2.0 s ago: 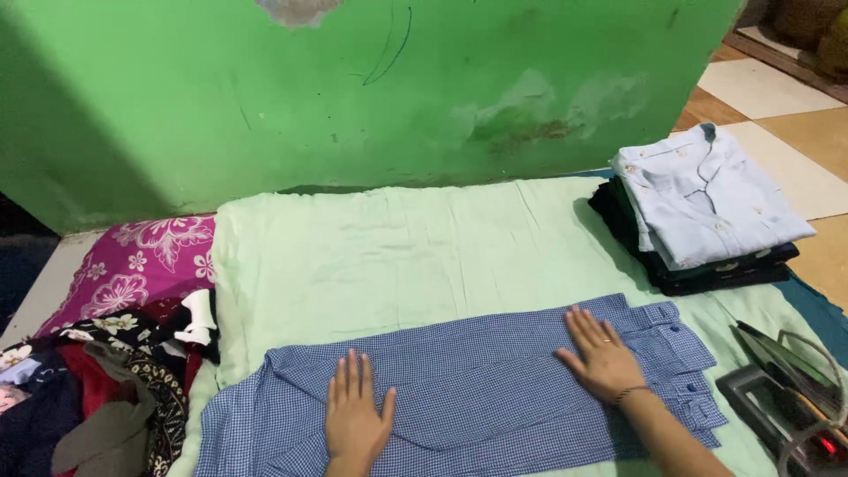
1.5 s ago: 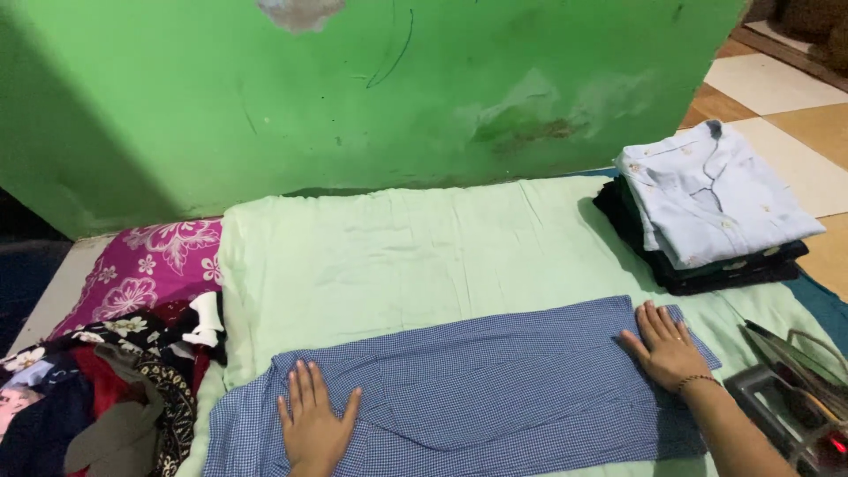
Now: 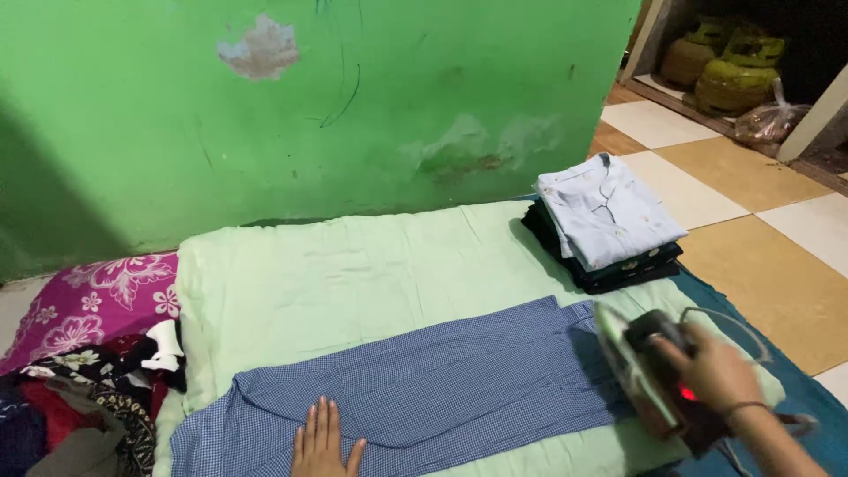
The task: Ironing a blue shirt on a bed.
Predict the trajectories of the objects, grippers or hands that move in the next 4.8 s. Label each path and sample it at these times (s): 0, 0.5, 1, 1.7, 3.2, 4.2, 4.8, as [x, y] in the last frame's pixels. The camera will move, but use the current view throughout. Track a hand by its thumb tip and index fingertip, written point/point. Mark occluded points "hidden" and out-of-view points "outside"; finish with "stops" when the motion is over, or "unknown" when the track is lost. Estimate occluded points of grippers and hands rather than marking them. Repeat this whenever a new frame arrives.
dark corded clothes iron: [659, 378] [585, 371] [572, 344] [588, 401] [552, 392] [502, 346] [510, 393]
right hand: [657, 343]/[679, 334] [581, 342]/[594, 309] [565, 308]/[579, 279] [586, 371]/[599, 338] [545, 355]/[556, 324] [493, 312]/[503, 282] [502, 359]/[509, 324]

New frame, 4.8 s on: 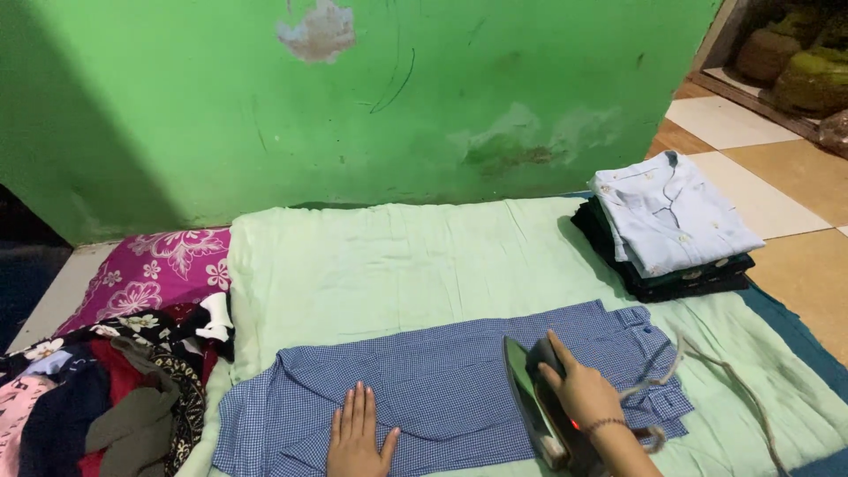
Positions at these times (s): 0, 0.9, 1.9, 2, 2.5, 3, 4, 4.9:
dark corded clothes iron: [547, 404] [514, 387] [487, 417] [487, 426] [470, 419] [433, 371] [437, 440] [375, 381]
left hand: [395, 426]/[366, 390] [395, 426]/[366, 391] [398, 425]/[367, 390] [398, 425]/[366, 390] [377, 416]/[347, 383] [342, 409]/[314, 378] [331, 410]/[302, 378] [309, 411]/[284, 378]
right hand: [541, 368]/[551, 332] [504, 353]/[514, 317] [479, 389]/[487, 348] [481, 401]/[489, 359] [461, 395]/[470, 352] [420, 340]/[432, 306] [433, 432]/[432, 384] [358, 352]/[361, 316]

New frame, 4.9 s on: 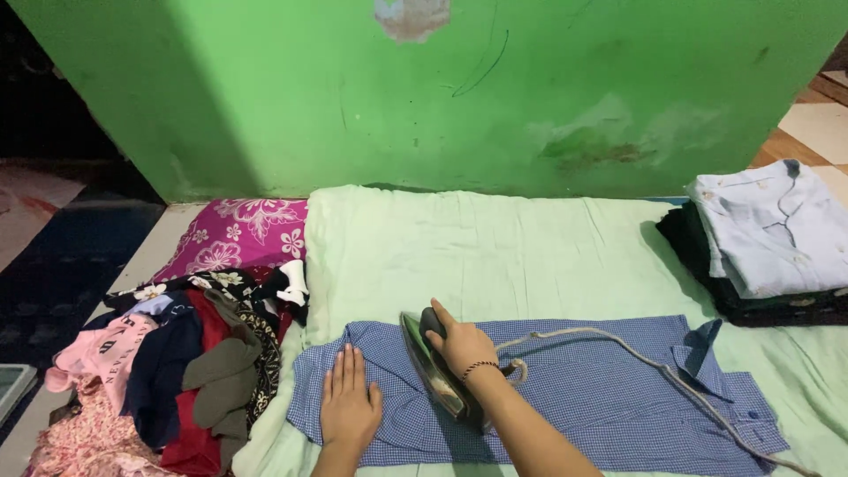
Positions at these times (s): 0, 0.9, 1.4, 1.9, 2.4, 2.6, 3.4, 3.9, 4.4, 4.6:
dark corded clothes iron: [443, 366] [447, 404] [532, 385] [629, 388] [712, 397] [719, 399] outside outside stops
left hand: [373, 384]/[353, 349] [389, 386]/[372, 347] [406, 398]/[391, 362] [404, 398]/[391, 363] [404, 397]/[391, 363] [404, 397]/[392, 361] [399, 398]/[386, 362] [441, 373]/[424, 335] [666, 318]/[631, 309] [675, 355]/[645, 338]
right hand: [429, 335]/[434, 299] [436, 384]/[437, 335] [519, 386]/[519, 322] [619, 358]/[628, 316] [705, 358]/[721, 323] [710, 355]/[728, 326] outside [779, 452]/[788, 433] [739, 426]/[771, 432] [727, 420]/[772, 433]

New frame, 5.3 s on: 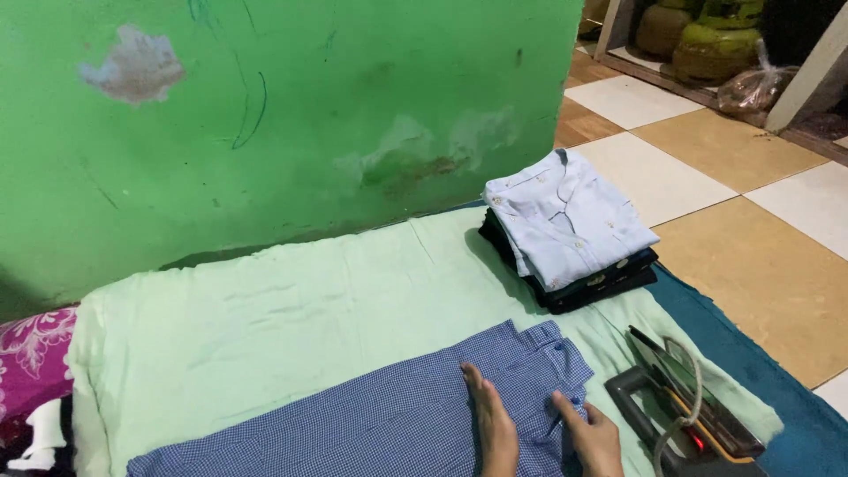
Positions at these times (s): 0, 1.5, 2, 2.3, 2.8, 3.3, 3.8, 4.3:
blue checked shirt: [350, 435] outside [291, 475] [292, 475] [293, 473] [292, 475] outside outside
right hand: [558, 394]/[584, 408] outside/[387, 449] outside/[392, 452] [408, 474]/[400, 453] [420, 456]/[416, 437] [420, 458]/[434, 409] [410, 465]/[432, 410] outside/[424, 449]

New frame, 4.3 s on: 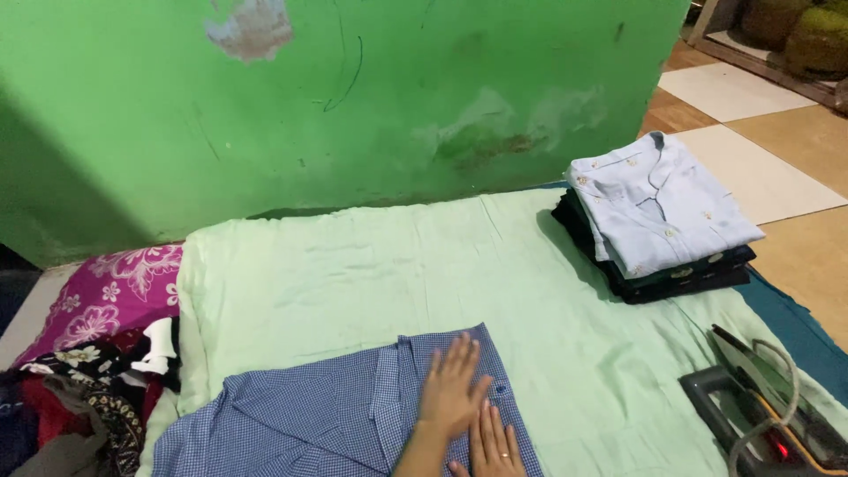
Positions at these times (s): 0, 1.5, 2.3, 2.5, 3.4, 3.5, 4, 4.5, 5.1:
dark corded clothes iron: [761, 407] [802, 424] outside outside [473, 476] outside outside outside outside
left hand: [491, 379]/[476, 343] [423, 435]/[408, 421] [350, 406]/[352, 398] [320, 416]/[329, 404] [350, 434]/[334, 409] stops
right hand: [451, 458]/[478, 411] [728, 399]/[740, 394] [504, 445]/[533, 420] [469, 438]/[502, 420] [455, 438]/[492, 422] [482, 439]/[514, 424] [512, 451]/[545, 431] [419, 473]/[457, 449] [511, 450]/[543, 431]

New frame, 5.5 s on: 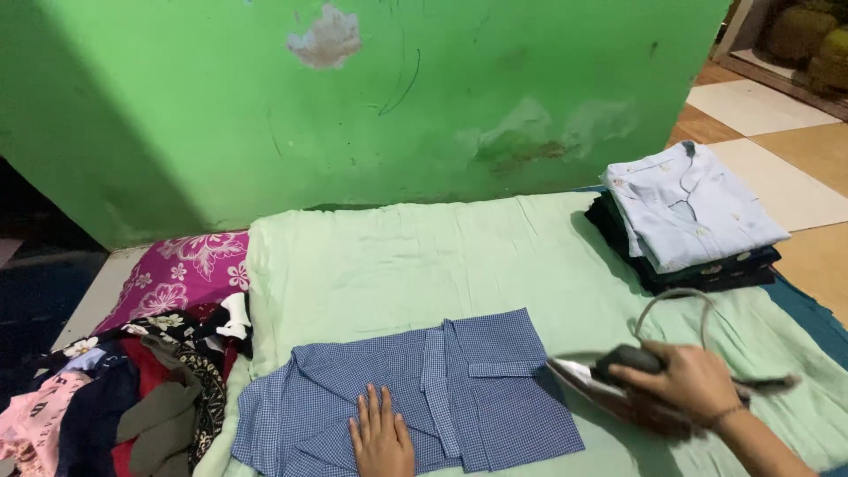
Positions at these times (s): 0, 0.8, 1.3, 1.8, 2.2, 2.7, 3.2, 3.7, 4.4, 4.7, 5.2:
blue checked shirt: [408, 400] [408, 400] [408, 400] [408, 400] [408, 400] [408, 400] [408, 400] [408, 400] [424, 398] [496, 395] [493, 400]
dark corded clothes iron: [636, 391] [485, 347] [470, 347] [543, 329] [615, 363] [787, 381] [786, 396] stops
left hand: [397, 413]/[382, 389] [397, 415]/[380, 390] [397, 415]/[379, 392] [396, 414]/[377, 389] [396, 416]/[377, 390] [396, 418]/[376, 392] [395, 417]/[376, 393] [399, 402]/[380, 387] [479, 392]/[448, 372] [547, 392]/[511, 368] [529, 349]/[515, 328]
right hand: [615, 375]/[641, 365] [464, 357]/[487, 338] [442, 356]/[460, 334] [507, 325]/[534, 313] [584, 328]/[622, 339] [757, 353]/[779, 367] [736, 400]/[740, 403] [566, 374]/[573, 377] [563, 380]/[566, 390] [632, 388]/[635, 398] [646, 389]/[642, 399]

